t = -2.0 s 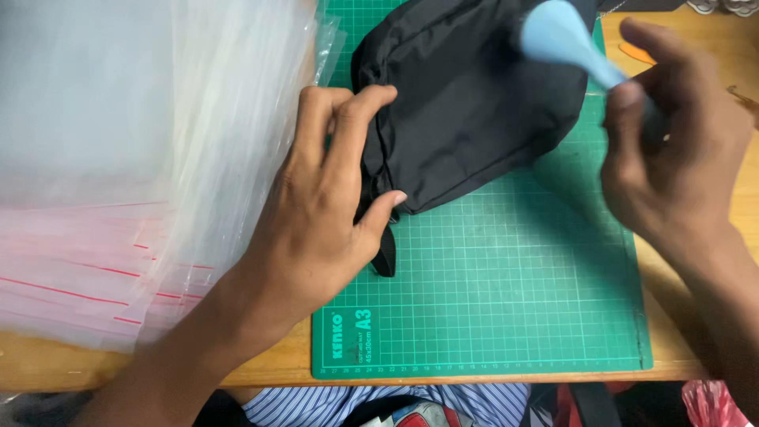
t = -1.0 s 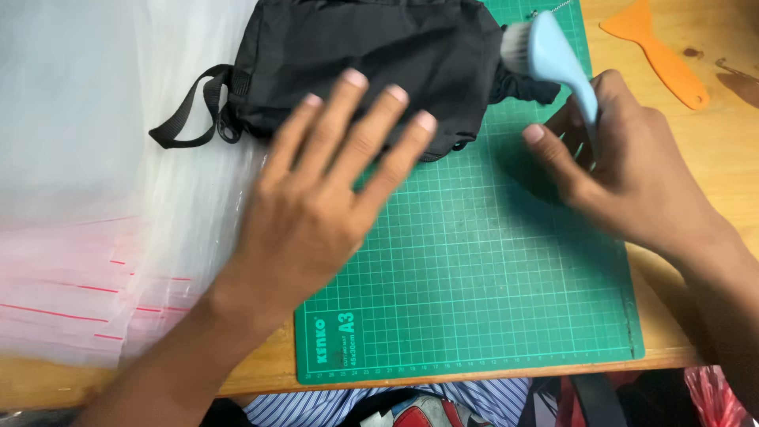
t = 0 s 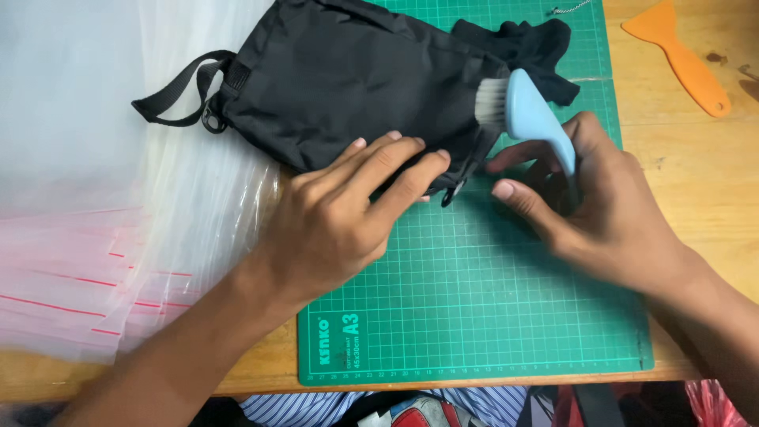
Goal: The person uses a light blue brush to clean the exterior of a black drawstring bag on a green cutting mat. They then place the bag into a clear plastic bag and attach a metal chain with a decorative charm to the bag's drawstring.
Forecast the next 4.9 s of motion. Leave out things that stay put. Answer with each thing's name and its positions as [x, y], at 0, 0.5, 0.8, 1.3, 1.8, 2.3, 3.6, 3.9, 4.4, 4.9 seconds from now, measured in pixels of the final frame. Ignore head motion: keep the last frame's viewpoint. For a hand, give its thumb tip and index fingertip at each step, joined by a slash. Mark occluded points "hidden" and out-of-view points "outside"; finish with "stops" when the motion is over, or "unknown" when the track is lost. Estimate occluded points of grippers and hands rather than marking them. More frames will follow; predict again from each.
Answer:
black zippered pouch with strap and white print: [362, 95] [392, 122] [399, 126] [393, 128] [392, 125] [389, 125] [387, 126] [395, 127] [410, 130] [393, 133]
light blue brush: [548, 128] [580, 108] [561, 122] [614, 133] [589, 138] [556, 180] [624, 72] [592, 82] [663, 104] [619, 123]
left hand: [387, 162]/[440, 158] [444, 228]/[446, 193] [471, 253]/[426, 188] [469, 241]/[410, 172] [469, 240]/[408, 175] [466, 242]/[405, 174] [454, 246]/[444, 203] [427, 201]/[439, 205] [500, 287]/[451, 200] [478, 238]/[464, 229]
right hand: [500, 190]/[542, 166] [495, 186]/[550, 171] [489, 218]/[548, 186] [656, 178]/[632, 214] [587, 145]/[638, 173] [562, 185]/[598, 212] [576, 127]/[612, 149] [541, 157]/[580, 155] [521, 212]/[612, 180] [541, 206]/[583, 196]

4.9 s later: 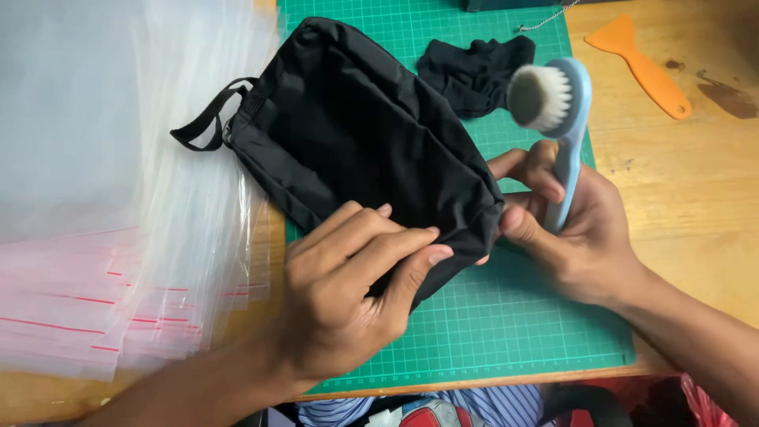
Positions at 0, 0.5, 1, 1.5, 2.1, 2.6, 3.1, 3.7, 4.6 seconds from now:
black zippered pouch with strap and white print: [368, 154] [387, 145] [420, 125] [399, 139] [394, 144] [409, 128] [443, 116] stops
light blue brush: [570, 136] [579, 124] [577, 136] [498, 191] [522, 189] [570, 150] [666, 98] [626, 106] [649, 113]
left hand: [446, 247]/[433, 239] [437, 241]/[427, 243] [419, 240]/[422, 187] [453, 262]/[423, 238] [444, 281]/[420, 243] [462, 258]/[393, 223] [441, 240]/[389, 202] [434, 223]/[404, 214] [421, 210]/[389, 217]
right hand: [508, 215]/[547, 203] [506, 221]/[566, 199] [497, 230]/[555, 216] [469, 268]/[510, 247] [447, 288]/[499, 235] [475, 250]/[543, 217] [528, 170]/[613, 154] [483, 200]/[581, 178] [502, 182]/[589, 176]

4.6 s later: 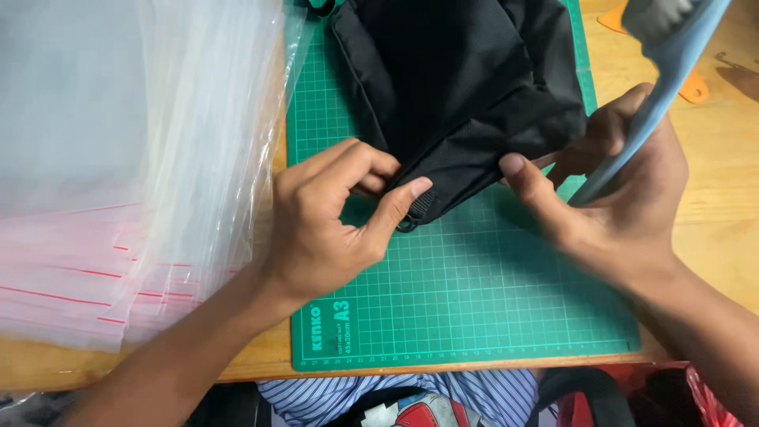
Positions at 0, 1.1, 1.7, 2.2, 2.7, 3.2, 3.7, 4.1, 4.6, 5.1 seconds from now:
black zippered pouch with strap and white print: [457, 83] [430, 75] [403, 77] [406, 86] [405, 78] [400, 87] [452, 89] [520, 91] [514, 104] [517, 198]
light blue brush: [666, 83] [575, 125] [528, 154] [483, 165] [489, 168] [545, 95] [663, 17] [720, 38] [746, 33] [692, 47]
left hand: [426, 182]/[393, 189] [406, 165]/[377, 176] [379, 150]/[359, 167] [411, 178]/[373, 196] [360, 150]/[350, 175] [388, 168]/[365, 183] [425, 201]/[400, 192] [432, 191]/[423, 204] [500, 213]/[483, 131] [571, 157]/[523, 166]
right hand: [510, 158]/[601, 150] [582, 151]/[613, 171] [546, 183]/[565, 174] [498, 190]/[531, 197] [511, 189]/[548, 198] [558, 121]/[587, 132] [633, 46]/[625, 89] [654, 69]/[675, 86] [600, 97]/[683, 99] [554, 146]/[632, 123]

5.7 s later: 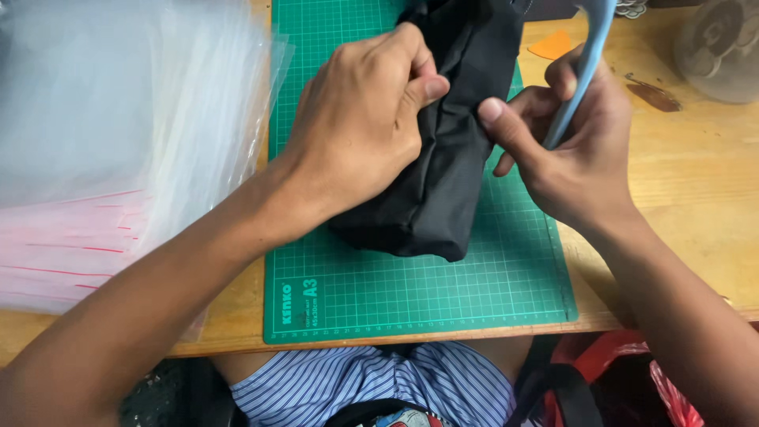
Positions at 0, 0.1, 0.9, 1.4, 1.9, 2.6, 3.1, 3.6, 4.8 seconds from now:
black zippered pouch with strap and white print: [445, 130] [460, 128] [470, 78] [494, 67] [471, 56] [453, 71] [452, 95] [449, 101] [396, 79]
light blue brush: [592, 50] [569, 50] [604, 55] [619, 60] [709, 53] [621, 53] [645, 52] [610, 52] [570, 54]
left hand: [437, 78]/[416, 92] [454, 68]/[430, 79] [469, 106]/[432, 103] [454, 99]/[425, 97] [397, 101]/[392, 97] [435, 132]/[421, 79] [459, 3]/[428, 42] [465, 1]/[425, 34] [334, 114]/[311, 145]
right hand: [485, 109]/[553, 98] [488, 125]/[534, 112] [489, 117]/[551, 103] [475, 121]/[558, 111] [582, 65]/[630, 76] [495, 99]/[566, 96] [509, 91]/[582, 94] [484, 113]/[561, 101] [532, 110]/[542, 118]

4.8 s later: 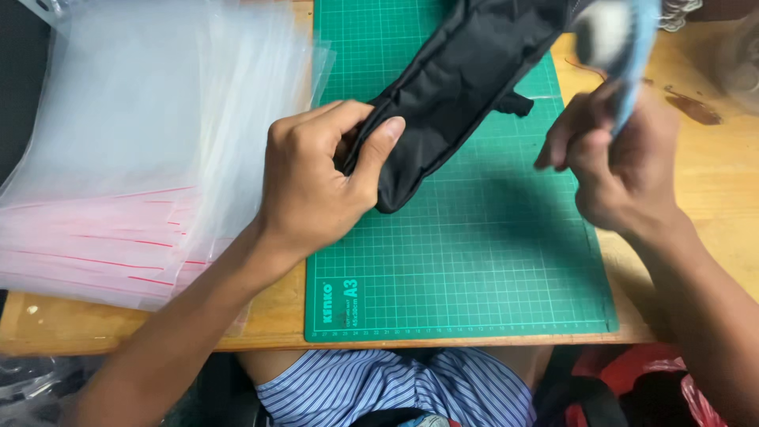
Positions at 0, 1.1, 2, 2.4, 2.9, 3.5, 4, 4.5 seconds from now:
black zippered pouch with strap and white print: [457, 89] [413, 100] [433, 123] [435, 125] [436, 127] [444, 127] [433, 131] [438, 116]
light blue brush: [631, 69] [552, 97] [529, 104] [499, 136] [518, 128] [596, 73] [549, 101] [481, 188]
left hand: [394, 121]/[366, 151] [378, 158]/[369, 171] [405, 173]/[394, 188] [402, 171]/[390, 186] [401, 173]/[390, 191] [398, 177]/[385, 199] [403, 174]/[389, 194] [398, 167]/[385, 187]
right hand: [590, 122]/[595, 130] [562, 104]/[582, 147] [544, 119]/[563, 145] [517, 152]/[527, 163] [531, 144]/[548, 157] [603, 85]/[621, 128] [569, 116]/[562, 154] [500, 197]/[512, 210]

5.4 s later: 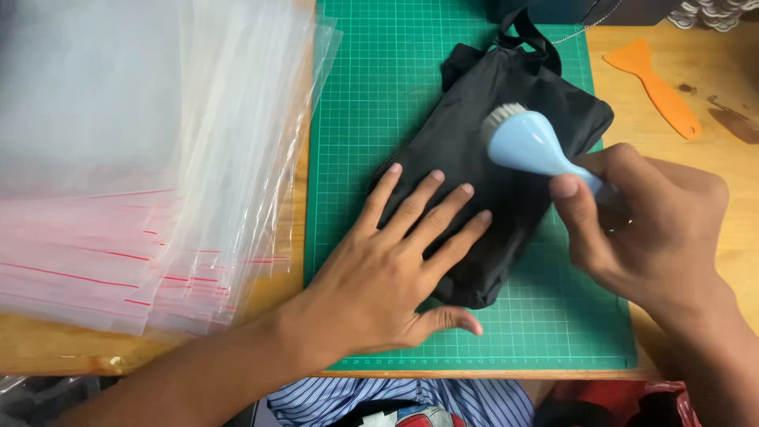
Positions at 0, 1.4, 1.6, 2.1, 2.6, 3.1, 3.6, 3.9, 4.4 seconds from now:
black zippered pouch with strap and white print: [486, 178] [497, 111] [496, 141] [439, 118] [412, 120] [446, 150] [443, 152] [425, 177] [417, 186]
light blue brush: [546, 154] [680, 75] [560, 147] [515, 177] [524, 136] [612, 88] [542, 114] [518, 122] [518, 114]
left hand: [483, 333]/[488, 214] [395, 187]/[396, 190] [382, 200]/[410, 213] [363, 199]/[407, 212] [362, 211]/[408, 212] [485, 329]/[445, 205] [416, 207]/[415, 156] [395, 212]/[386, 170] [361, 202]/[378, 178]
right hand: [564, 177]/[591, 195] [719, 121]/[690, 120] [609, 179]/[595, 166] [561, 193]/[541, 195] [558, 155]/[548, 155] [648, 91]/[615, 126] [564, 131]/[553, 134] [524, 154]/[535, 134] [524, 138]/[535, 120]

